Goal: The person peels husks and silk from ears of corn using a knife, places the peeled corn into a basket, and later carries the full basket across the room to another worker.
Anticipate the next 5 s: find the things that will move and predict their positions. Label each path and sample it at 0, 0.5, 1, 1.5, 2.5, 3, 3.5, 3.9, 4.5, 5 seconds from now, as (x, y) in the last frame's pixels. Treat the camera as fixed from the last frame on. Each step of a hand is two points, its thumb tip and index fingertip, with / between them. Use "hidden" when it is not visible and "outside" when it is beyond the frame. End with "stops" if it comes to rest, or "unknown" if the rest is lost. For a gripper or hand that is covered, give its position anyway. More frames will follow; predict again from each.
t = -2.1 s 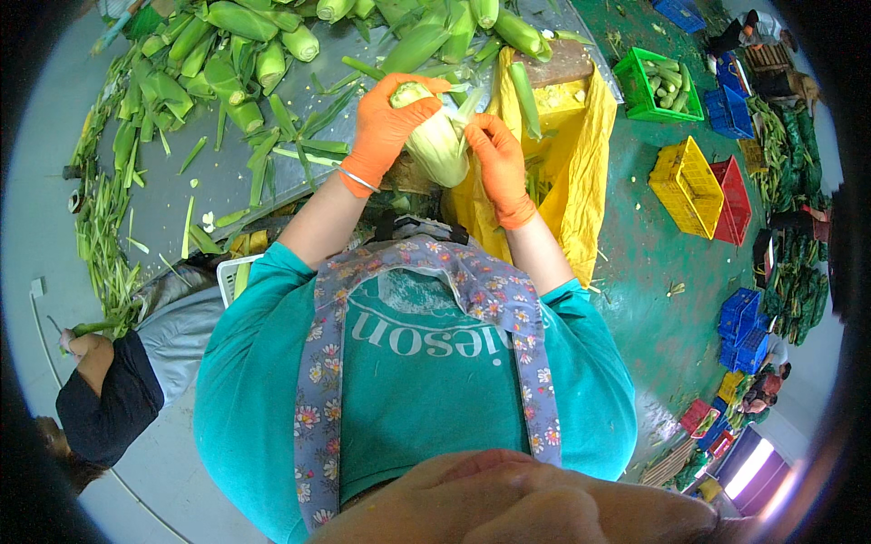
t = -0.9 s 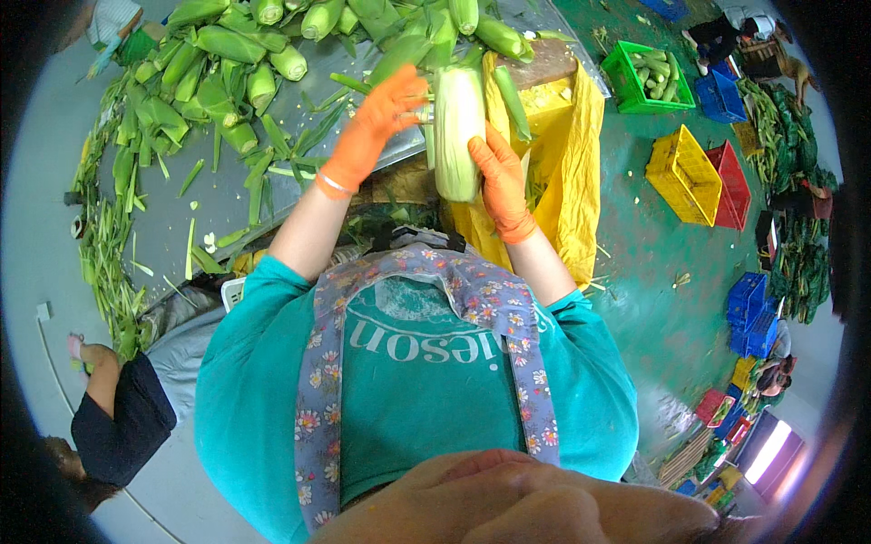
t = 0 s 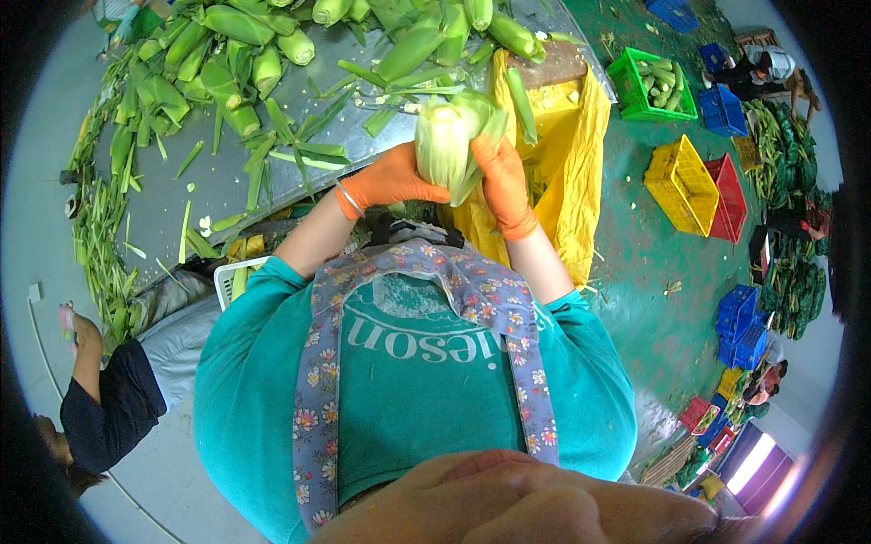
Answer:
pale green ear of corn: (444, 147) (419, 113) (411, 120) (372, 129) (389, 191) (467, 209) (510, 219) (512, 221) (515, 209) (517, 217)
small knife: (388, 105) (388, 105) (388, 105) (388, 105) (408, 88) (534, 177) (576, 197) (578, 204) (615, 218) (585, 207)
bunch of corn husks: (482, 125) (494, 123) (538, 197) hidden hidden hidden hidden hidden hidden hidden
left hand: (450, 200)/(458, 155) (449, 133)/(444, 103) (400, 114)/(426, 91) (352, 109)/(387, 84) (411, 170)/(430, 160) (498, 193)/(507, 200) (539, 209)/(542, 214) (538, 209)/(538, 215) (543, 193)/(546, 190) (538, 220)/(547, 203)
right hand: (480, 129)/(460, 122) (511, 130)/(498, 117) (543, 155)/(552, 135) (541, 164)/(531, 163) (441, 107)/(436, 94) (526, 212)/(529, 197) (549, 222)/(555, 221) (550, 224)/(558, 229) (585, 237)/(581, 233) (559, 228)/(563, 212)

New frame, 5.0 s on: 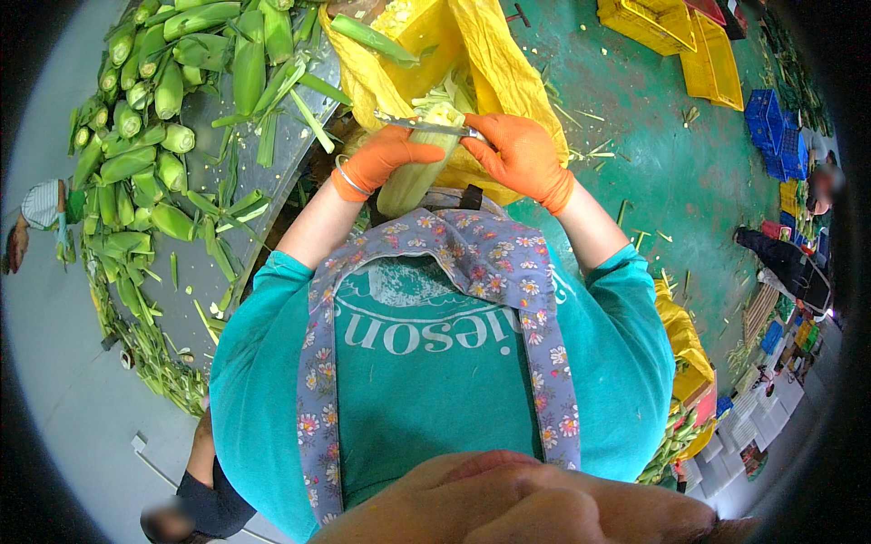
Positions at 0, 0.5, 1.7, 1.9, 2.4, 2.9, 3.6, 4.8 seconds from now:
pale green ear of corn: (419, 160) (410, 156) (407, 168) (402, 168) (403, 155) (400, 125) (354, 138) (314, 321)
small knife: (438, 128) (488, 126) (441, 135) (425, 137) (481, 121) (502, 115) (462, 68) (291, 171)
left hand: (438, 153)/(451, 121) (427, 140)/(440, 127) (419, 171)/(438, 135) (418, 174)/(435, 131) (427, 160)/(435, 132) (425, 141)/(407, 110) (382, 139)/(351, 107) (318, 315)/(320, 321)
right hand: (470, 145)/(467, 124) (514, 143)/(514, 132) (467, 150)/(466, 133) (458, 151)/(453, 133) (508, 138)/(507, 126) (517, 131)/(517, 120) (487, 99)/(484, 85) (331, 184)/(327, 184)

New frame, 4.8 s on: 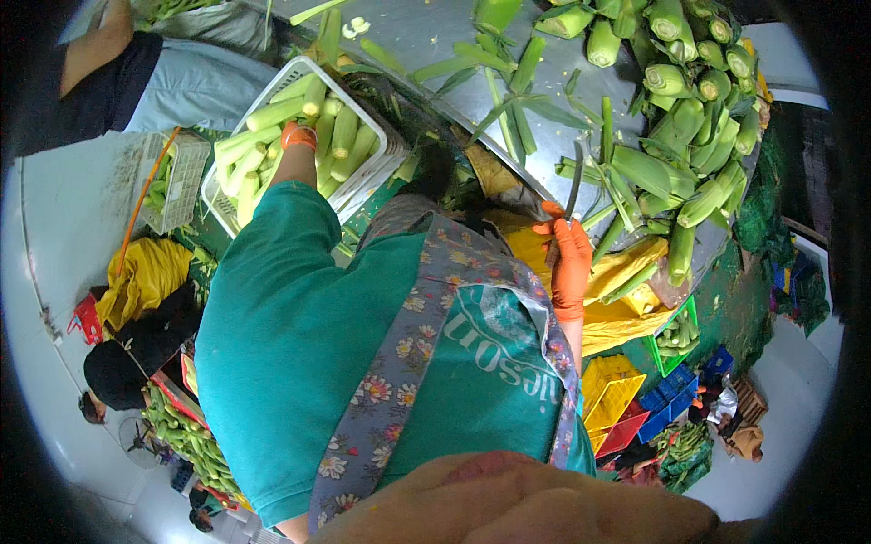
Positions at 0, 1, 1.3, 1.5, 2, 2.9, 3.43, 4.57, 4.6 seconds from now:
stout green ear of corn: (495, 12) (543, 47) (562, 46) (580, 63) (584, 232) (590, 272) (580, 249) (599, 258) (599, 257)
small knife: (573, 190) (591, 245) (586, 252) (595, 245) (597, 200) (639, 249) stops
left hand: (311, 125)/(303, 127) (529, 25)/(555, 16) (542, 42)/(560, 19) (565, 79)/(573, 43) (578, 234)/(596, 225) (567, 274)/(584, 256) (580, 207)/(585, 236) (588, 276)/(604, 253) (587, 275)/(603, 252)
right hand: (558, 222)/(550, 211) (569, 265)/(570, 252) (566, 263)/(568, 250) (580, 257)/(583, 243) (593, 221)/(608, 200) (612, 282)/(617, 289) (600, 266)/(604, 269) (609, 264)/(616, 258) (609, 262)/(614, 258)

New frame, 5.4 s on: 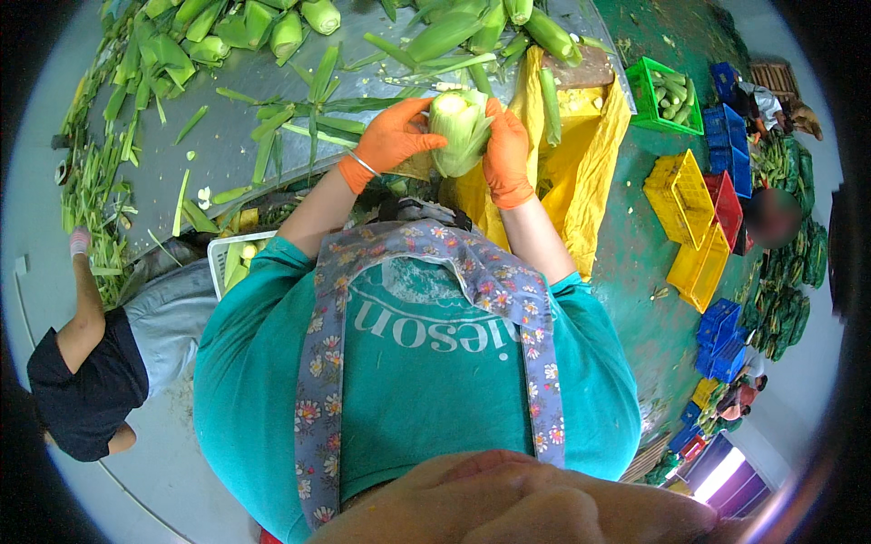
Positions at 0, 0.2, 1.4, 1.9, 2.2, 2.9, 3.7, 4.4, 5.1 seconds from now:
stout green ear of corn: (456, 132) (455, 122) (443, 117) (441, 135) (440, 137) (359, 84) (434, 126) (334, 92) (377, 162)
bunch of pale corn husks: hidden hidden (472, 107) (465, 104) (464, 113) (626, 137) hidden hidden hidden
left hand: (441, 144)/(440, 103) (465, 145)/(451, 99) (444, 121)/(446, 98) (440, 160)/(440, 111) (447, 160)/(448, 107) (321, 74)/(345, 64) (451, 135)/(461, 90) (305, 74)/(329, 51) (406, 161)/(396, 128)
right hand: (488, 100)/(468, 101) (496, 104)/(477, 102) (477, 118)/(475, 111) (493, 101)/(483, 103) (464, 120)/(462, 111) (649, 145)/(638, 122) (455, 133)/(457, 120) (590, 141)/(593, 139) (441, 94)/(444, 73)

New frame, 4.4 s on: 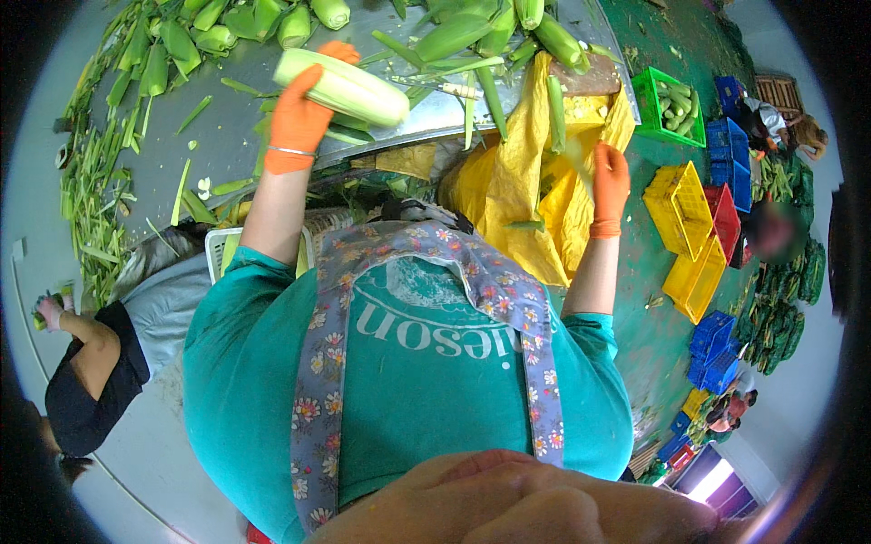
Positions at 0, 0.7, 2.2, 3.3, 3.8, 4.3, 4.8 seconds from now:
stout green ear of corn: (342, 88) (383, 161) (469, 188) (457, 163) (334, 239) (256, 251) (236, 271)
small knife: (449, 88) (450, 88) (501, 169) (575, 211) (485, 175) (423, 178) (420, 174)
left hand: (313, 70)/(338, 46) (412, 161)/(403, 128) (481, 209)/(483, 179) (463, 192)/(456, 152) (344, 234)/(335, 222) (267, 248)/(251, 230) (247, 262)/(227, 259)
right hand: (596, 148)/(598, 146) (448, 94)/(452, 73) (508, 203)/(516, 183) (570, 213)/(573, 206) (479, 199)/(472, 179) (424, 208)/(411, 196) (414, 205)/(409, 192)

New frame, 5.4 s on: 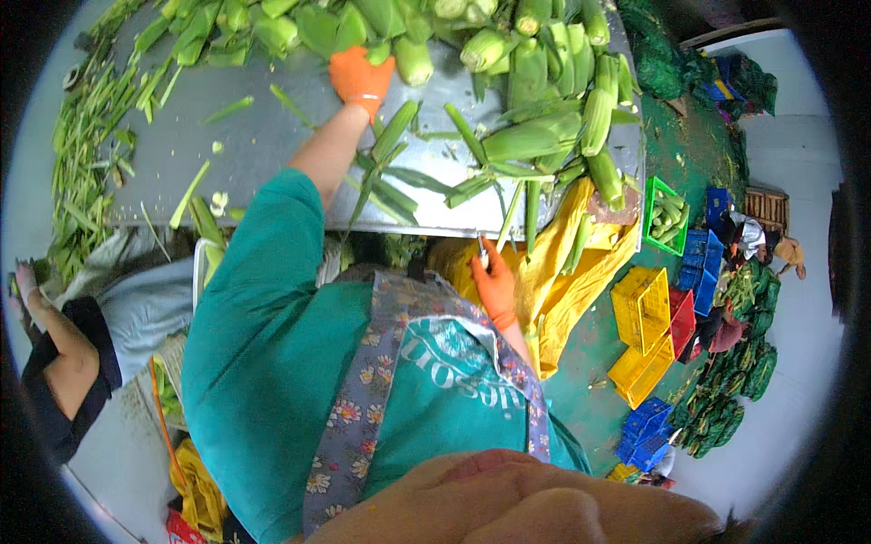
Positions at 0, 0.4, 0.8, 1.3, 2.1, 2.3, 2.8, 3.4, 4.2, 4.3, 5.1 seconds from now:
long green ear of corn: (380, 15) (380, 15) outside (422, 88) (550, 278) (562, 282) (583, 279) (552, 274) (567, 286) (571, 277) (553, 280)
small knife: (482, 248) (484, 228) (454, 200) (479, 227) (549, 310) (574, 342) stops
green corn husk leaves: hidden hidden hidden hidden hidden hidden hidden (563, 226) (580, 280) hidden hidden
left hand: (390, 64)/(371, 52) (341, 45)/(324, 33) outside (408, 65)/(422, 69) (516, 201)/(540, 208) (535, 217)/(558, 227) (532, 216)/(563, 223) (545, 278)/(554, 256) (553, 259)/(564, 258) (550, 261)/(556, 255) (548, 280)/(543, 254)
right hand: (475, 261)/(486, 238) (481, 248)/(495, 222) (458, 221)/(460, 192) (440, 190)/(472, 146) (558, 240)/(554, 231) (586, 231)/(564, 233) (591, 295)/(572, 269) (555, 268)/(542, 264) (587, 300)/(606, 287) (552, 297)/(576, 274) (551, 287)/(554, 280)

